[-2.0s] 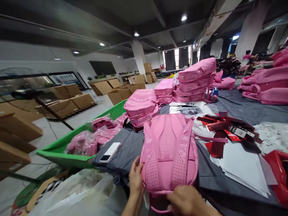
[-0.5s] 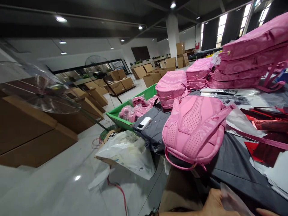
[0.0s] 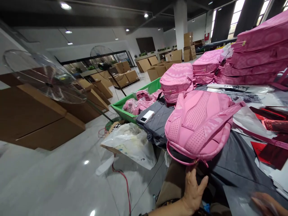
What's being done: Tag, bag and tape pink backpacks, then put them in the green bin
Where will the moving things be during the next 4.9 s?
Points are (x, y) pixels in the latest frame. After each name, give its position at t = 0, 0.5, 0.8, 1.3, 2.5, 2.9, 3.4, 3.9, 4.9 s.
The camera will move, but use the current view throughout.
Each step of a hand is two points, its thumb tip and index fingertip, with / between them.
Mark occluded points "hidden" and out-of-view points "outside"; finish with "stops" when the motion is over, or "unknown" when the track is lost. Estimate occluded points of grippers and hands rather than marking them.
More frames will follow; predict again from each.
small translucent wrapping sheet: (233, 192) (232, 185) (214, 165) (211, 166) (205, 168) (199, 169) (203, 170) (203, 167) (201, 169)
left hand: (206, 176)/(199, 162) (205, 176)/(210, 190) (224, 191)/(217, 190) (212, 181)/(211, 182) (202, 159)/(202, 158) (200, 163)/(201, 163) (204, 165)/(202, 161) (202, 165)/(197, 163) (198, 168)/(200, 165)

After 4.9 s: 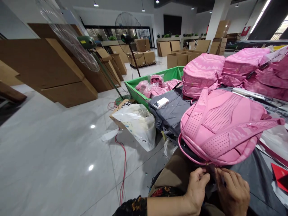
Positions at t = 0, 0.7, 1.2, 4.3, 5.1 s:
small translucent wrapping sheet: (213, 174) (212, 173) (216, 177) (217, 172) (218, 178)
left hand: (211, 171)/(210, 169) (218, 184)/(218, 188) (216, 169)/(215, 164) (226, 176)/(218, 166) (217, 167)/(216, 163)
right hand: (216, 170)/(217, 172) (219, 169)/(219, 173) (219, 168)/(219, 171) (222, 170)/(223, 173) (220, 171)/(220, 173)

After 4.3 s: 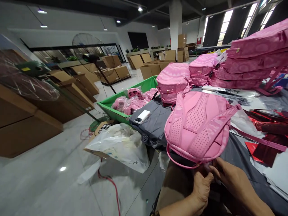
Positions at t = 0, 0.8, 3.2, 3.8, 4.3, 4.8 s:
pink backpack: (198, 127) (198, 127) (208, 127) (209, 128) (210, 127) (200, 120)
left hand: (215, 170)/(208, 162) (206, 164)/(205, 159) (187, 135)/(189, 139) (222, 121)/(223, 122) (210, 109)/(211, 108) (177, 99)/(175, 102)
right hand: (210, 166)/(213, 168) (210, 166)/(212, 167) (217, 150)/(214, 138) (223, 144)/(222, 148) (218, 143)/(220, 147) (187, 106)/(182, 105)

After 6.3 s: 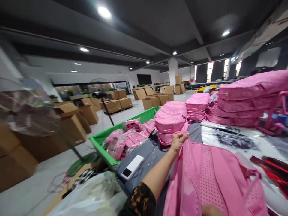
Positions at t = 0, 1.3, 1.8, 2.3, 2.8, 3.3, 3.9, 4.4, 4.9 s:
pink backpack: (212, 183) (214, 184) (217, 197) (212, 198) (212, 189) (213, 214) (212, 209) outside outside
left hand: (191, 133)/(183, 141) (261, 179)/(257, 165) (238, 180)/(243, 180) (199, 209)/outside (201, 162)/(198, 149) (196, 180)/(194, 172) (190, 163)/(188, 154) (198, 178)/(195, 171) (198, 166)/(194, 163)

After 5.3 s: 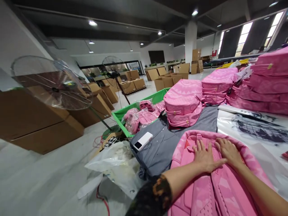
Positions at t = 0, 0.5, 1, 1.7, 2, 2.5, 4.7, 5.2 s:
pink backpack: (214, 177) (218, 177) (217, 173) (211, 161) (217, 185) (219, 206) (213, 170) (213, 170)
left hand: (224, 158)/(209, 139) (225, 174)/(213, 149) (230, 176)/(223, 153) (223, 163)/(221, 144) (212, 146)/(212, 140) outside (223, 191)/(219, 164) (227, 192)/(220, 163)
right hand: (218, 143)/(216, 142) (236, 146)/(230, 142) (221, 139)/(220, 139) (191, 131)/(192, 129) (210, 175)/(202, 166) (214, 175)/(207, 167) (249, 136)/(254, 144) unknown

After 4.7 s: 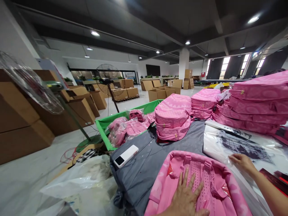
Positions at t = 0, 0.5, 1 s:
large clear printed plastic bag: (241, 147) (237, 146) (233, 145)

